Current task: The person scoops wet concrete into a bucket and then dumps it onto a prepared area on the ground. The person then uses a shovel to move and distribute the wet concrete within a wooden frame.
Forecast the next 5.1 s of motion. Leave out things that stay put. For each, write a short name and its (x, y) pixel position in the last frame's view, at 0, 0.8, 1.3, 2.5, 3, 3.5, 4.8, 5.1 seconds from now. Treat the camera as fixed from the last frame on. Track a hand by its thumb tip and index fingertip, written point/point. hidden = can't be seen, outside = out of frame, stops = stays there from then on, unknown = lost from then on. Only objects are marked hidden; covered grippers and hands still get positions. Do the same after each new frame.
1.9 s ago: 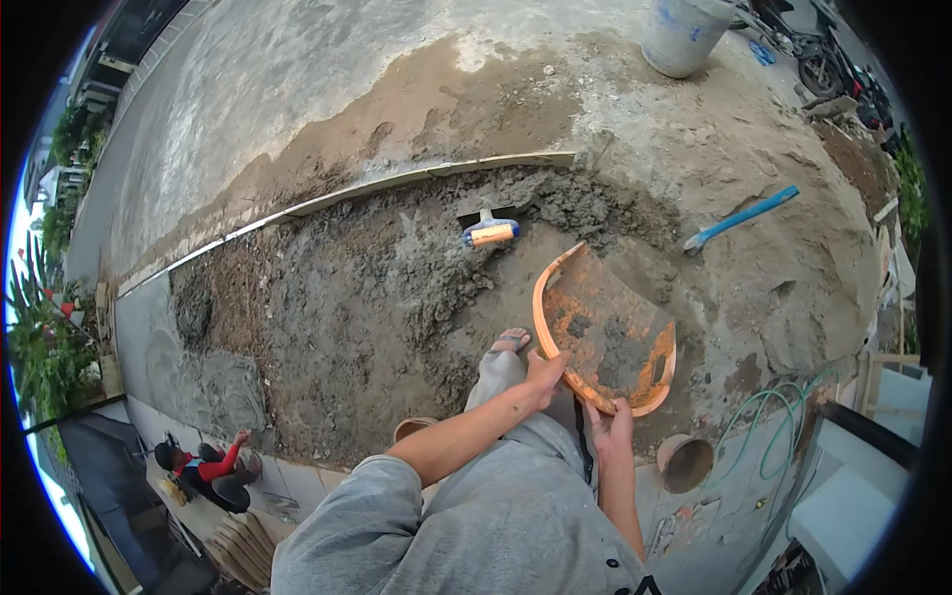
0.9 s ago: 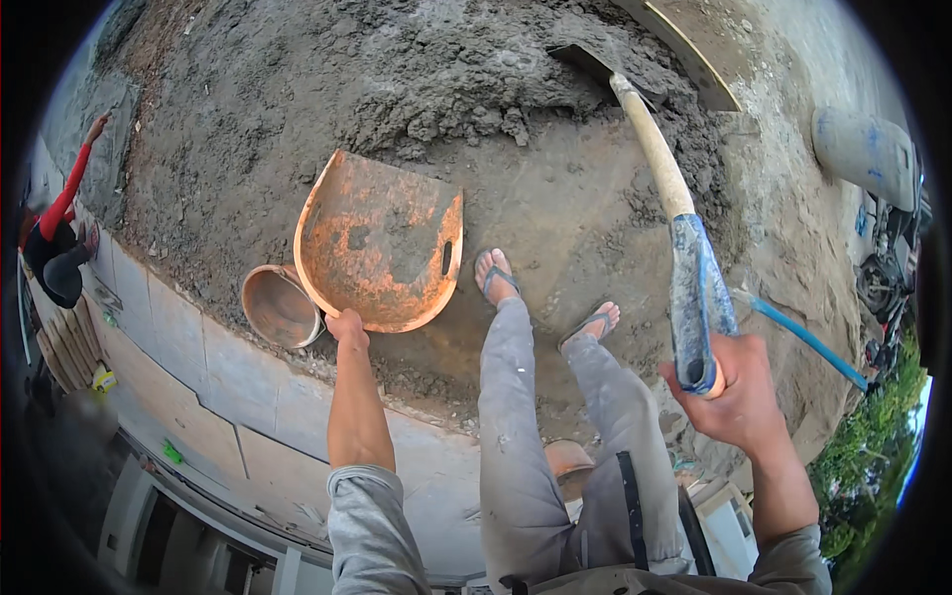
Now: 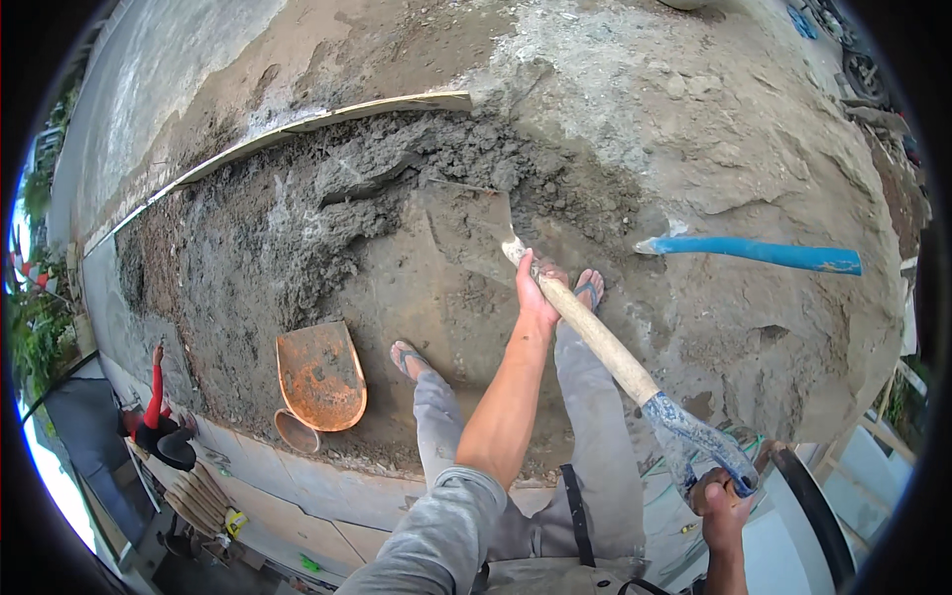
wooden shovel with blue D-grip: (583, 320) (530, 255) (529, 271) (472, 334) (689, 129) (544, 183) (379, 405) (439, 347)
left hand: (519, 254)/(539, 253) (496, 207)/(502, 214) (489, 231)/(493, 237) (389, 267)/(401, 267) (618, 103)/(631, 108) (472, 172)/(478, 176) (296, 368)/(305, 364) (339, 300)/(348, 301)
right hand: (695, 502)/(703, 502) (668, 301)/(656, 317) (648, 310)/(639, 325) (632, 439)/(663, 432) (853, 107)/(849, 125) (649, 133)/(654, 158) (473, 437)/(486, 414) (599, 379)/(616, 400)

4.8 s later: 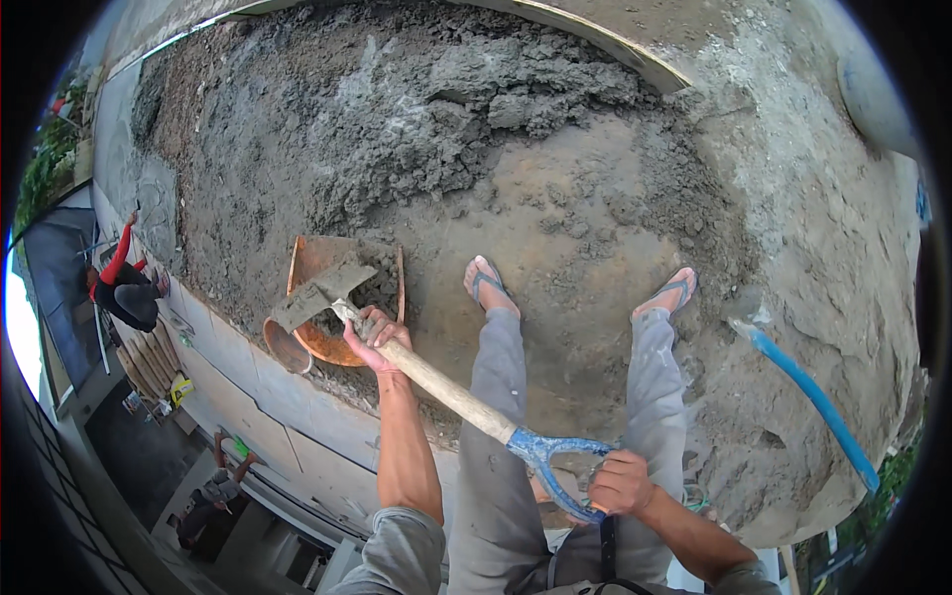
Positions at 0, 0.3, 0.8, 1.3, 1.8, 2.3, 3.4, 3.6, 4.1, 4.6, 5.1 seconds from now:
wooden shovel with blue D-grip: (434, 384) (566, 353) (719, 322) (590, 224) (555, 252) (466, 351) (630, 222) (613, 259) (490, 292) (393, 340) (363, 376)
left hand: (349, 317)/(365, 315) (465, 263)/(477, 271) (676, 251)/(679, 262) (558, 180)/(556, 190) (494, 204)/(496, 220) (375, 290)/(389, 299) (610, 168)/(608, 178) (586, 204)/(583, 215) (426, 245)/(434, 258) (372, 303)/(376, 312) (350, 324)/(358, 324)
right hand: (583, 502)/(608, 486) (727, 501)/(715, 510) (824, 438)/(810, 462) (729, 313)/(718, 331) (751, 356)/(741, 361) (629, 467)/(651, 453) (737, 340)/(724, 353) (735, 371)/(721, 389) (718, 437)/(723, 427) (554, 442)/(558, 440) (501, 513)/(493, 498)

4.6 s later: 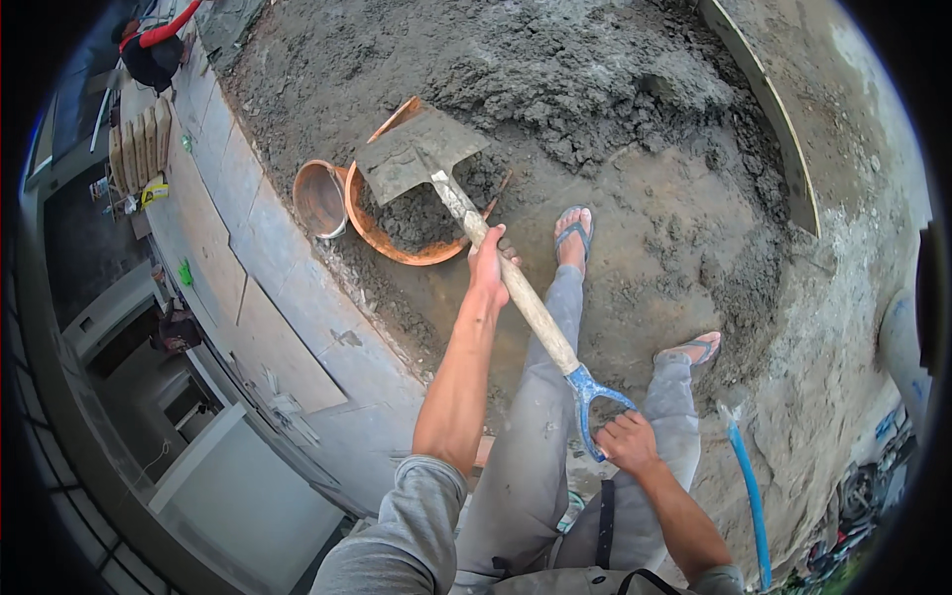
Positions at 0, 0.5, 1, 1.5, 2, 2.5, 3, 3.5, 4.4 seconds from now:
wooden shovel with blue D-grip: (509, 275) (487, 304) (702, 361) (757, 280) (708, 263) (682, 279) (462, 260) (750, 568) (561, 36)
left hand: (505, 224)/(499, 233) (475, 233)/(482, 237) (674, 265)/(678, 277) (750, 220)/(746, 231) (716, 215)/(713, 225) (636, 192)/(640, 204) (491, 222)/(495, 230) (816, 460)/(813, 441) (361, 520)/(371, 506)
right hand: (605, 443)/(612, 444) (581, 502)/(590, 489) (735, 557)/(722, 568) (791, 430)/(776, 443) (747, 414)/(733, 421) (762, 487)/(767, 483) (539, 521)/(555, 533) unknown

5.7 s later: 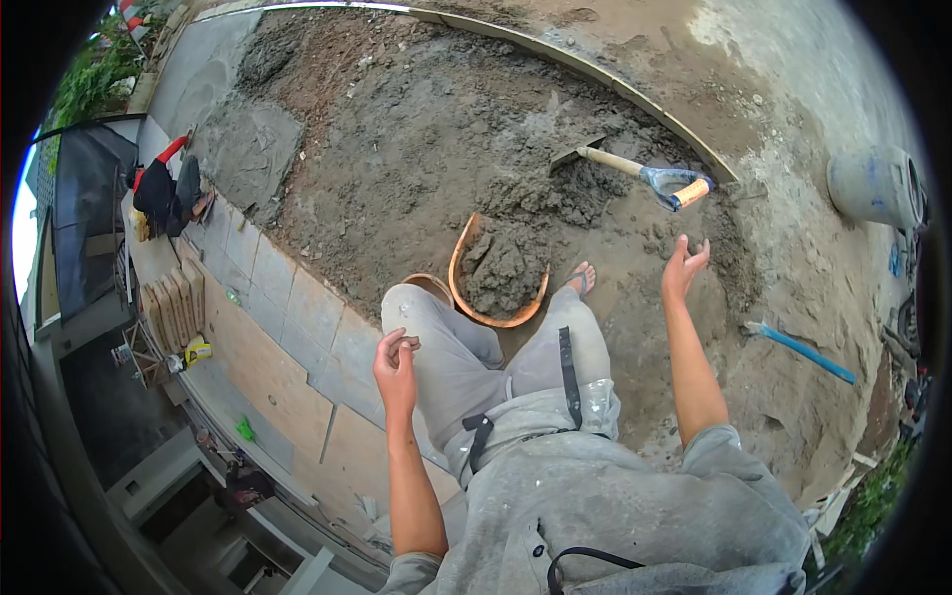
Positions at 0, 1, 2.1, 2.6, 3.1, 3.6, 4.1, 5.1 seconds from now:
orange plastic scoop pan: (500, 272) (499, 270) (430, 207) (321, 168) (250, 73) (237, 13) (233, 3) (286, 25)
left hand: (410, 342)/(409, 330) (457, 253)/(463, 261) (353, 217)/(372, 244) (274, 182)/(302, 207) (218, 105)/(236, 120) (216, 47)/(227, 53) (215, 31)/(223, 32) (272, 49)/(273, 46)
right hand: (680, 239)/(705, 242) (560, 293)/(548, 299) (540, 203)/(529, 237) (422, 101)/(424, 142) (304, 8)/(312, 31) outside outside (308, 3)/(307, 4)

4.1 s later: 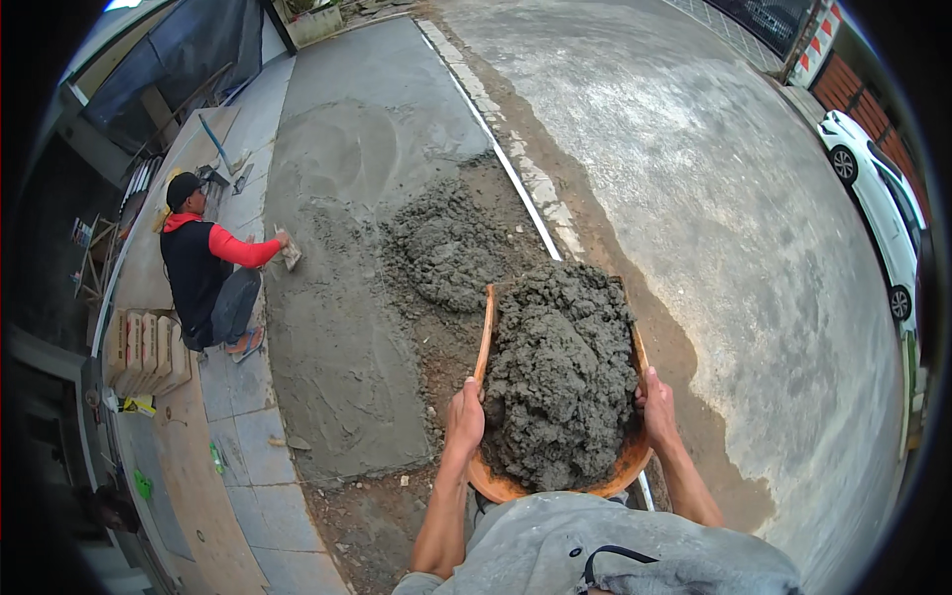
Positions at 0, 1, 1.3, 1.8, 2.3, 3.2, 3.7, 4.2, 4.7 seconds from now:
orange plastic scoop pan: (561, 390) (503, 280) (506, 286) (535, 322) (618, 322) (437, 305) (474, 338) (480, 463) (556, 532)
small dark stone: hidden hidden hidden hidden hidden hidden hidden (474, 246) (501, 278)
left hand: (469, 377)/(480, 402) (454, 268)/(460, 271) (446, 284)/(454, 285) (453, 442)/(450, 440) (457, 585)/(456, 584) (430, 212)/(421, 217) (465, 381)/(476, 392) (513, 479)/(511, 483) (593, 554)/(592, 554)
right hand: (655, 368)/(641, 397) (546, 261)/(546, 263) (549, 260)/(548, 262) (604, 298)/(599, 302) (630, 311)/(630, 314) (503, 259)/(499, 264) (511, 307)/(507, 318) (473, 246)/(482, 242) (493, 280)/(501, 281)

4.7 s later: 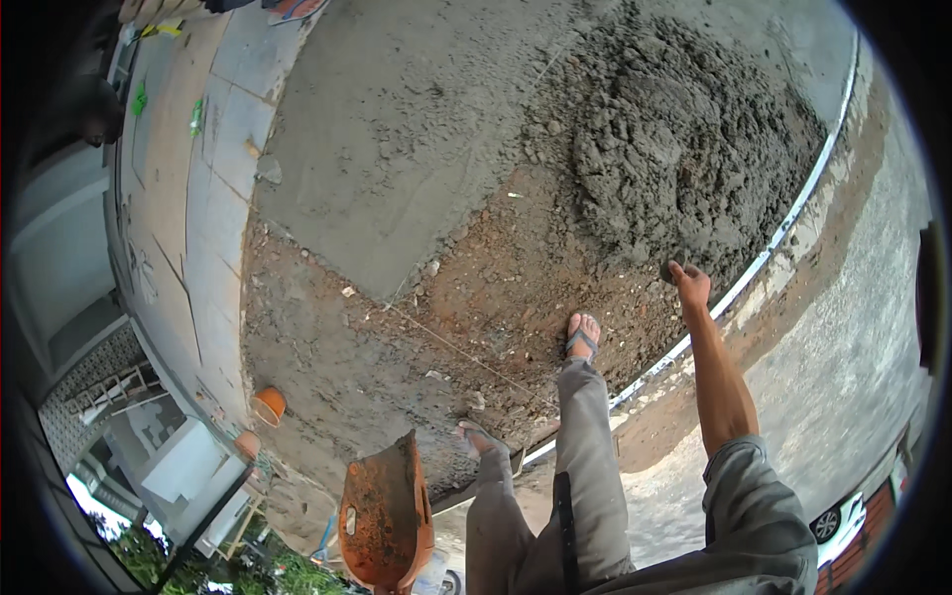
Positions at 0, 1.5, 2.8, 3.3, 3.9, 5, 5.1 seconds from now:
orange plastic scoop pan: (385, 515) hidden (333, 526) (316, 520) (263, 500) (297, 458) (297, 458)
wooden shovel with blue D-grip: (329, 534) (329, 534) (329, 534) (329, 534) (329, 534) (316, 525) (315, 520)
left hand: (382, 571)/(383, 566) (495, 588)/(496, 579) (337, 535)/(339, 530) (305, 513)/(306, 506) (246, 494)/(246, 490) (313, 487)/(316, 481) (321, 497)/(325, 495)
right hand: (659, 261)/(663, 270) outside (214, 454)/(216, 446) (232, 464)/(232, 464) (269, 538)/(274, 538) (289, 545)/(290, 546) (286, 540)/(288, 541)

